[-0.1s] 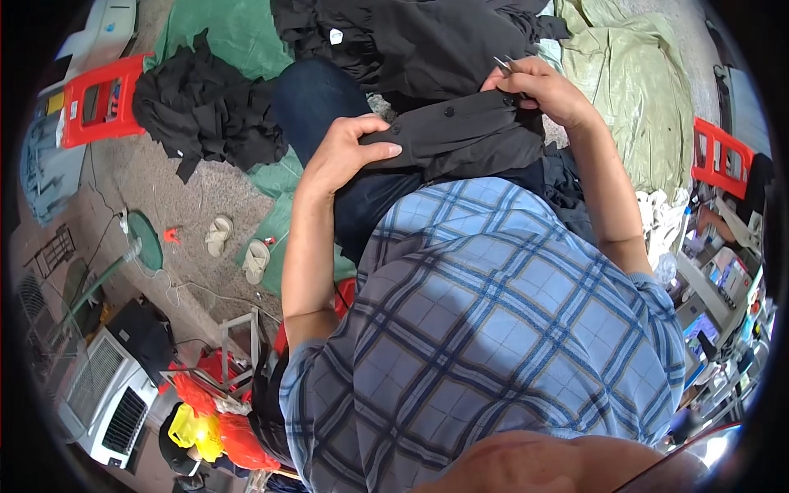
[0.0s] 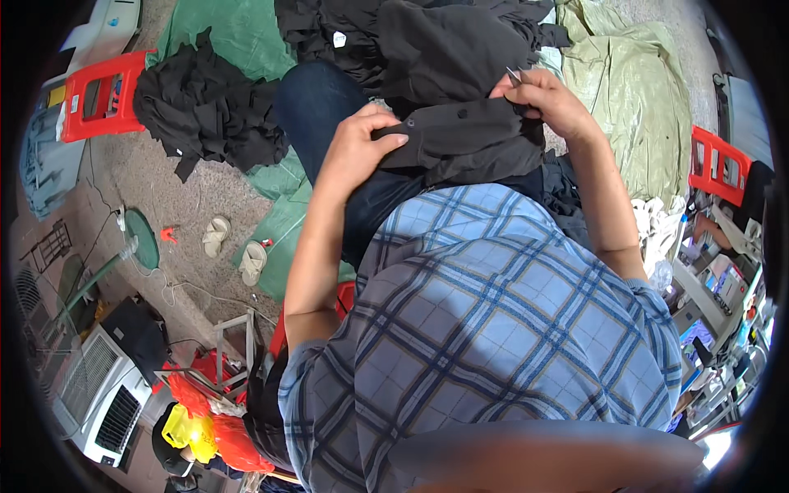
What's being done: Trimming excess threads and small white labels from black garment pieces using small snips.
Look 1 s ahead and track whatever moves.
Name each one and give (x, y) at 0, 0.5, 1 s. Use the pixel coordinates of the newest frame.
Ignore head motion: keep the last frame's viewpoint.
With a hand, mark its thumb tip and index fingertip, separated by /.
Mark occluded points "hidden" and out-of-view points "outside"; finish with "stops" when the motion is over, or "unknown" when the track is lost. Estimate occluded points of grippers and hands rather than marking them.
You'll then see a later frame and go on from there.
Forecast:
black buttoned garment: (462, 131) (463, 122) (452, 96)
small metal snips: (515, 78) (512, 105) (507, 135)
left hand: (405, 141)/(403, 130) (396, 87)/(399, 81) (400, 78)/(402, 68)
right hand: (512, 95)/(497, 100) (537, 104)/(520, 102) (509, 139)/(495, 117)

